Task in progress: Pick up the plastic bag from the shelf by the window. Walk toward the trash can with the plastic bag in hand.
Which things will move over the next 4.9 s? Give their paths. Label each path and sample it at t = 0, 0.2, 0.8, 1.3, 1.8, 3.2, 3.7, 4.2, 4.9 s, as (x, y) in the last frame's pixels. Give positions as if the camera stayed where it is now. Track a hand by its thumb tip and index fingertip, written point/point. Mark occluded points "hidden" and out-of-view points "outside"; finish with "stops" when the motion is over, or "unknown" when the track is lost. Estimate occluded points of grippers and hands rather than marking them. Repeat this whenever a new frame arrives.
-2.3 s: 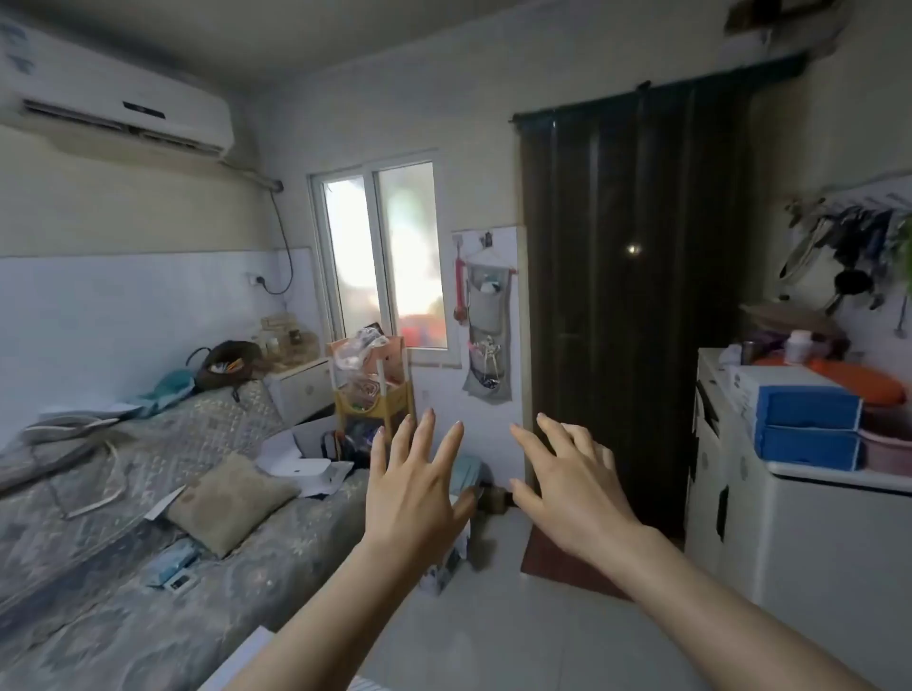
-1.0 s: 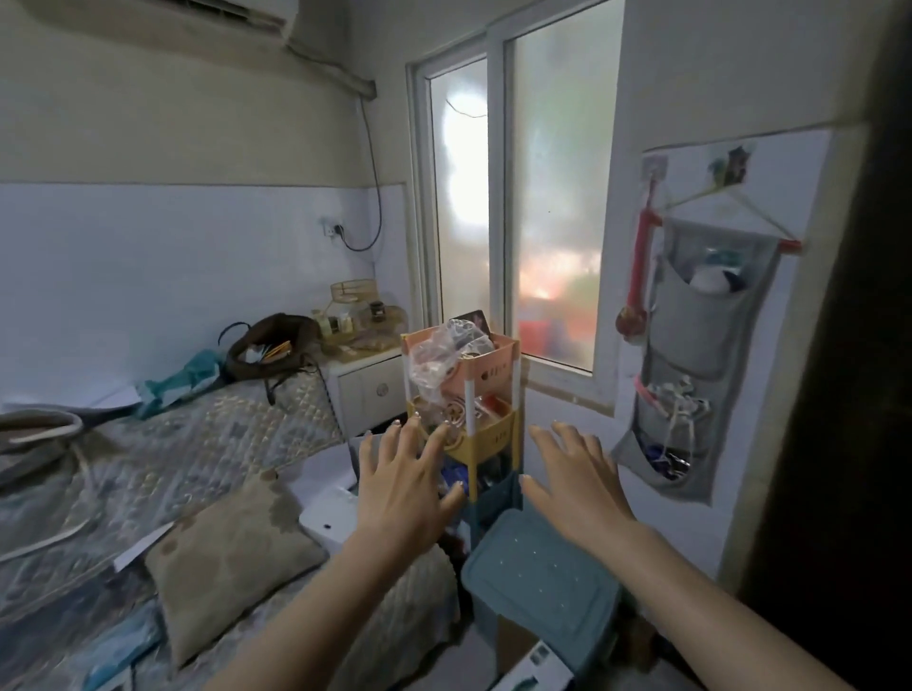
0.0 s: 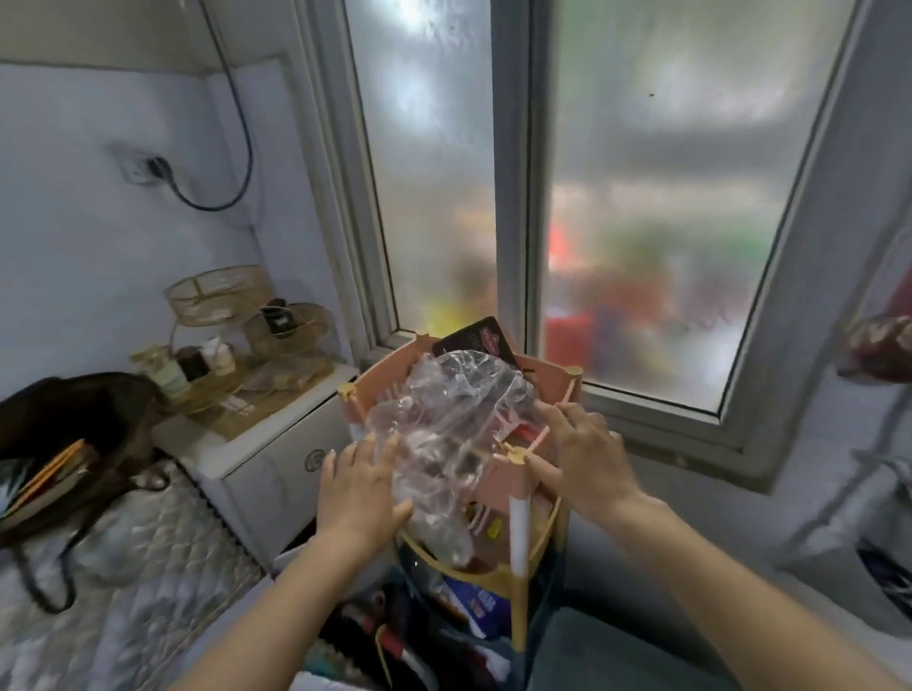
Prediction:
clear plastic bag: (446, 435) (446, 435) (438, 432) (447, 415) outside hidden hidden hidden hidden
left hand: (414, 487)/(395, 423) (409, 445)/(385, 386) (384, 429)/(377, 421) (402, 381)/(373, 380) outside/(834, 571) unknown
right hand: (526, 451)/(535, 397) (495, 415)/(508, 360) (464, 362)/(467, 361) (514, 325)/(518, 307) outside unknown

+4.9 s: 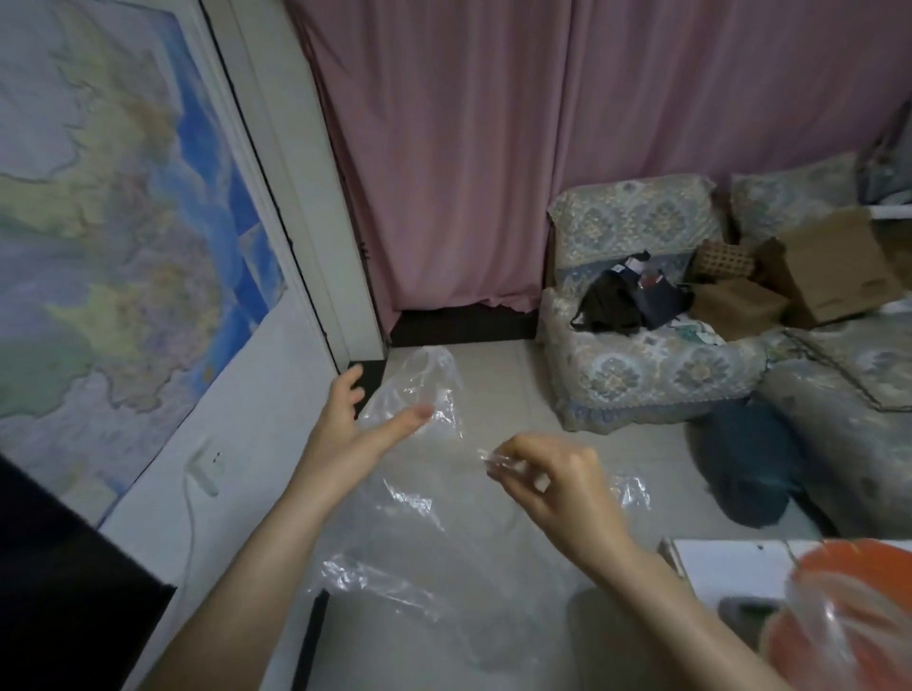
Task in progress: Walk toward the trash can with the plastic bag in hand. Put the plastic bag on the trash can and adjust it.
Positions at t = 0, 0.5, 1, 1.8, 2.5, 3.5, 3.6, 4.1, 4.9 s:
clear plastic bag: (456, 520) (464, 378) (422, 303) (377, 332) (375, 435) (362, 494) (367, 500) (367, 519) (369, 518)
left hand: (437, 405)/(366, 361) (429, 309)/(407, 302) (377, 259)/(377, 258) (372, 355)/(364, 370) (359, 464)/(360, 467) (347, 496)/(342, 502) (352, 501)/(345, 511) (358, 523)/(350, 524) (355, 534)/(359, 544)
right hand: (492, 468)/(495, 472) (481, 334)/(484, 331) (470, 253)/(477, 260) (387, 305)/(394, 305) (365, 399)/(367, 402) (352, 479)/(356, 475) (355, 489)/(360, 484) (368, 509)/(359, 504) (386, 495)/(361, 497)

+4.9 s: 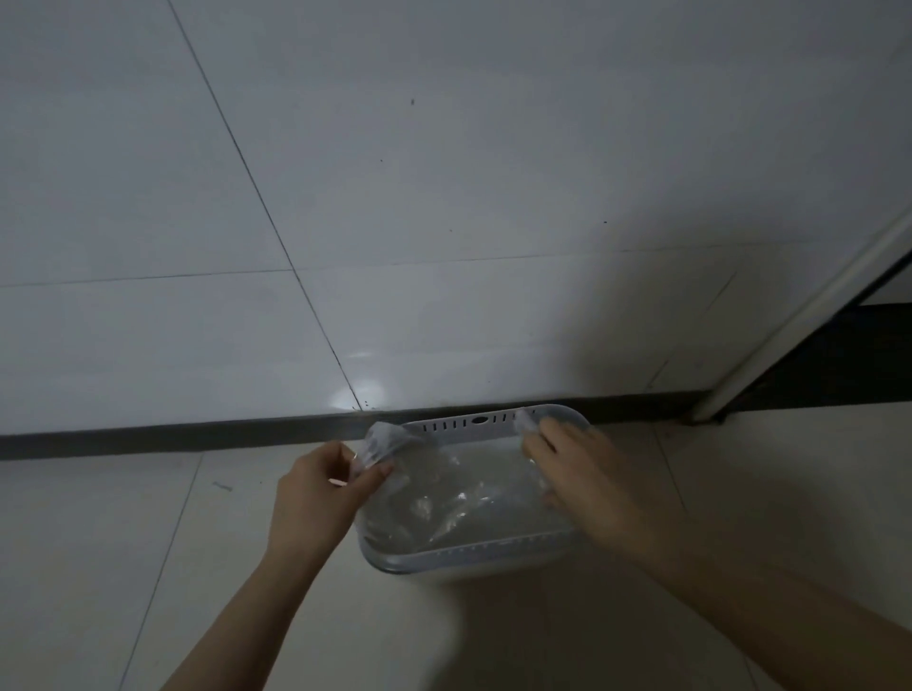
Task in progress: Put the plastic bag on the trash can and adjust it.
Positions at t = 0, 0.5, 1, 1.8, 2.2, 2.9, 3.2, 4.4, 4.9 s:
clear plastic bag: (459, 492) (467, 492) (474, 495) (480, 495) (478, 494) (473, 455) (480, 466) (482, 512) (471, 503)
left hand: (387, 463)/(359, 484) (369, 465)/(374, 483) (322, 481)/(331, 505) (398, 481)/(398, 442) (358, 434)/(350, 446) (352, 390)/(350, 404) (362, 423)/(358, 438) (383, 619)/(381, 608) (338, 566)/(332, 549)
right hand: (563, 527)/(532, 443) (553, 426)/(531, 415) (595, 488)/(611, 421) (597, 485)/(579, 452) (618, 482)/(616, 461) (591, 379)/(593, 386) (593, 418)/(593, 425) (612, 576)/(618, 587) (616, 506)/(619, 493)

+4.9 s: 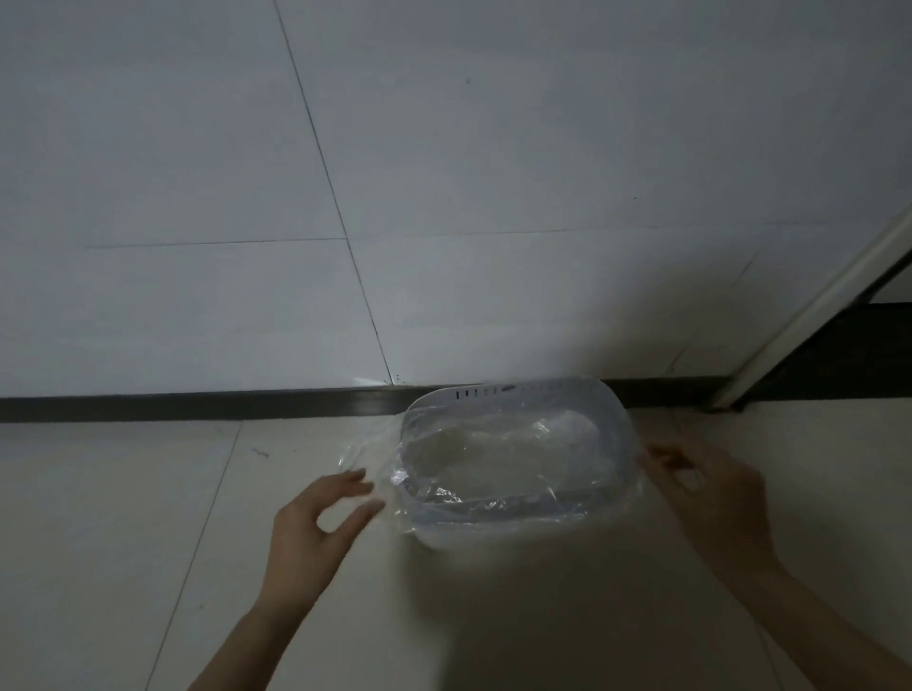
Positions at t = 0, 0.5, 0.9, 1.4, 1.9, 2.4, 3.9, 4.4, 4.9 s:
clear plastic bag: (502, 459) (491, 465) (502, 454) (506, 453) (523, 452) (530, 472) (514, 451) (508, 454) (502, 455)
left hand: (381, 507)/(375, 492) (368, 416)/(373, 436) (376, 398)/(376, 418) (386, 387)/(374, 362) (487, 412)/(473, 359) (639, 404)/(627, 414) (447, 526)/(447, 504) (447, 524)/(441, 473) (435, 489)/(415, 435)
right hand: (639, 461)/(642, 450) (479, 387)/(478, 386) (476, 367)/(482, 374) (499, 355)/(505, 320) (617, 390)/(640, 351) (646, 452)/(651, 441) (565, 526)/(554, 482) (498, 526)/(493, 461) (482, 489)/(491, 436)

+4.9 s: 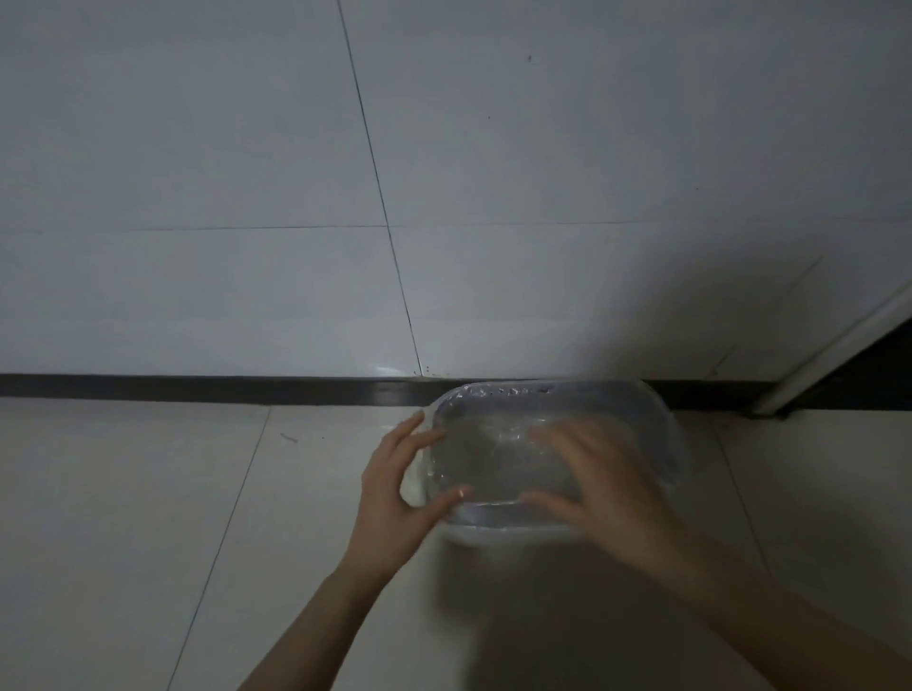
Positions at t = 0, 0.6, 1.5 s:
left hand: (470, 488)/(450, 431) (483, 410)/(479, 369) (472, 525)/(471, 503)
right hand: (519, 490)/(528, 435) (592, 401)/(592, 369) (620, 524)/(614, 503)

